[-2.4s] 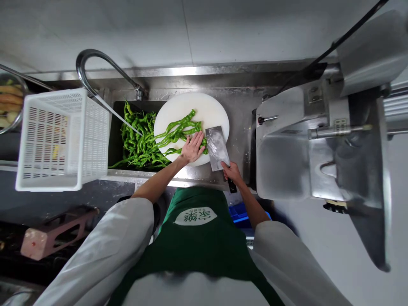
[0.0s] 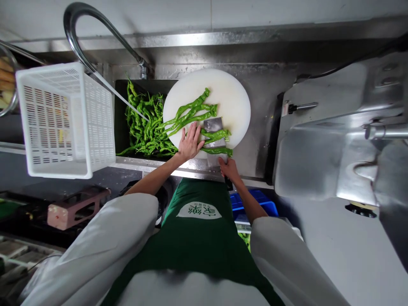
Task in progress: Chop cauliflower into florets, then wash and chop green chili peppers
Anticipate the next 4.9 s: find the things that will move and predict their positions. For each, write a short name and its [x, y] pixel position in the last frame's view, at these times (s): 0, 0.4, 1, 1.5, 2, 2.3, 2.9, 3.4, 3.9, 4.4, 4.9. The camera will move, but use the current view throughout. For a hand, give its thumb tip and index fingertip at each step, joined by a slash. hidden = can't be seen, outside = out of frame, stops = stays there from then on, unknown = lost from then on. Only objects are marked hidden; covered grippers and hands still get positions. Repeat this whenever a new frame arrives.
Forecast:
steel cleaver: [215, 143] [212, 145] [206, 143] [201, 142] [204, 142] [249, 139] [258, 138] [226, 163] [230, 121] [255, 131] [242, 152]
bunch of green chili peppers: [196, 125] [197, 126] [197, 126] [193, 124] [197, 119] [193, 122] [200, 114] [199, 112] [193, 119] [207, 124] [206, 124]
left hand: [204, 142]/[200, 126] [205, 142]/[200, 126] [202, 141]/[200, 125] [197, 137]/[194, 121] [195, 135]/[193, 120] [201, 149]/[199, 130] [201, 119]/[194, 101] [184, 119]/[183, 97] [171, 144]/[178, 123] [203, 146]/[207, 127] [216, 134]/[214, 120]
right hand: [218, 159]/[222, 165] [211, 159]/[215, 165] [204, 157]/[209, 165] [199, 156]/[200, 164] [203, 154]/[206, 158] [246, 158]/[250, 163] [260, 160]/[262, 163] [248, 171]/[252, 171] [250, 132]/[256, 131] [265, 158]/[267, 160] [249, 175]/[250, 177]

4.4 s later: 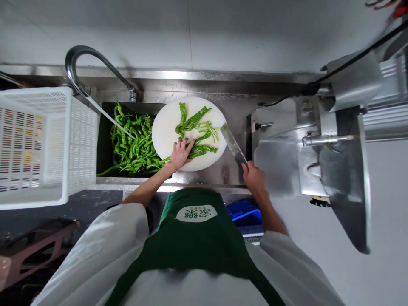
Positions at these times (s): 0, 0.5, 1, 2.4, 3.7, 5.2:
steel cleaver: [233, 144] [225, 162] [219, 162] [216, 159] [216, 148] [199, 153]
bunch of green chili peppers: [194, 139] [193, 140] [192, 143] [187, 149] hidden [190, 152]
left hand: [191, 159]/[194, 143] [202, 148]/[200, 136] [201, 152]/[199, 142] [207, 152]/[204, 141] unknown
right hand: [244, 165]/[246, 168] [233, 182]/[234, 184] [227, 182]/[227, 183] [225, 182]/[225, 181] [220, 164]/[222, 169] [208, 172]/[213, 176]

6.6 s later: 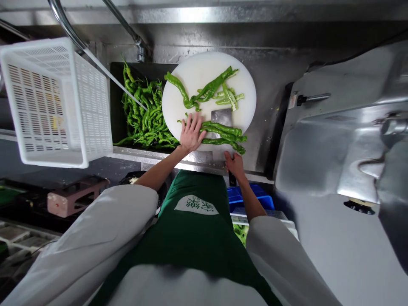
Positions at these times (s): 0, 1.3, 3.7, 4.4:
steel cleaver: [222, 133] [203, 129] [255, 148] [240, 119]
bunch of green chili peppers: [215, 132] [211, 132] [218, 86] [222, 101]
left hand: [207, 130]/[203, 116] [197, 130]/[190, 113] [226, 89]/[214, 73] [203, 92]/[199, 83]
right hand: [224, 151]/[229, 158] [203, 149]/[207, 155] [253, 171]/[252, 176] [238, 145]/[237, 145]

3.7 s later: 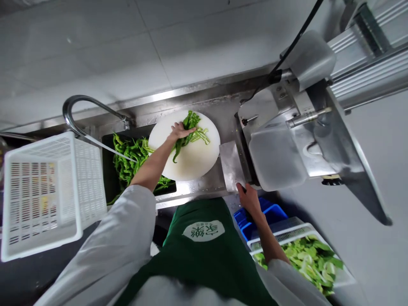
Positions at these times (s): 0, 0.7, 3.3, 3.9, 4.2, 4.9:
steel cleaver: [231, 166] [210, 148] [209, 130] [203, 137] [200, 133] [194, 134]
bunch of green chili peppers: [188, 132] [194, 140] [197, 138] [185, 148] stops
left hand: [194, 132]/[183, 125] [178, 139]/[174, 134] [208, 137]/[188, 125] [194, 156]/[184, 134] [195, 157]/[186, 139] [194, 156]/[183, 140]
right hand: [237, 185]/[239, 189] [216, 167]/[217, 167] [223, 151]/[222, 147] [217, 152]/[216, 150] [214, 150]/[216, 149] [207, 150]/[210, 149]

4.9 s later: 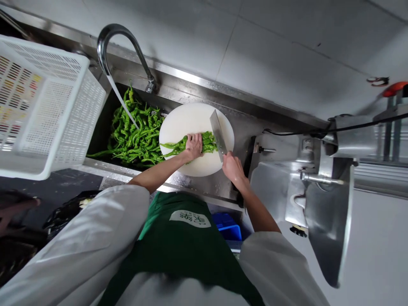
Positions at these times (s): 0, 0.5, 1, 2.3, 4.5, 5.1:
steel cleaver: [218, 135] [208, 133] [206, 131] [197, 135] [189, 135] [187, 146]
left hand: [203, 154]/[200, 133] [203, 154]/[201, 133] [200, 155]/[196, 133] [194, 159]/[188, 135] [182, 150]/[181, 147] [181, 150]/[182, 150]
right hand: [224, 157]/[224, 157] [214, 152]/[214, 152] [213, 150]/[213, 150] [205, 154]/[206, 154] [198, 152]/[200, 152] [196, 168]/[197, 167]

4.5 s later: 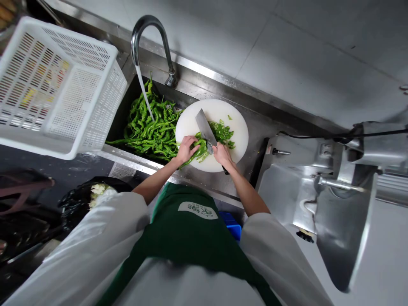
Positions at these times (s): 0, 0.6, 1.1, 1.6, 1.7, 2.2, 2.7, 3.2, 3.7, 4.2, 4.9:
steel cleaver: [206, 129] [203, 140] [201, 137] [204, 137] [198, 140] [198, 134] [199, 137] [190, 136] [197, 131] [205, 126] [203, 143]
single green chili strip: hidden hidden [182, 173] [182, 173] [182, 173] hidden hidden hidden hidden hidden [156, 144]
left hand: [198, 144]/[197, 140] [197, 143]/[198, 144] [203, 159]/[198, 139] [196, 150]/[192, 137] [195, 150]/[191, 139] [187, 149]/[182, 137] [196, 154]/[190, 141] [190, 152]/[187, 141] [189, 153]/[185, 142] [175, 153]/[177, 148] [160, 147]/[160, 145]
right hand: [214, 147]/[215, 148] [211, 162]/[211, 162] [208, 157]/[209, 156] [214, 157]/[215, 157] [206, 159]/[208, 158] [206, 155]/[208, 155] [207, 153]/[209, 154] [199, 155]/[202, 155] unknown

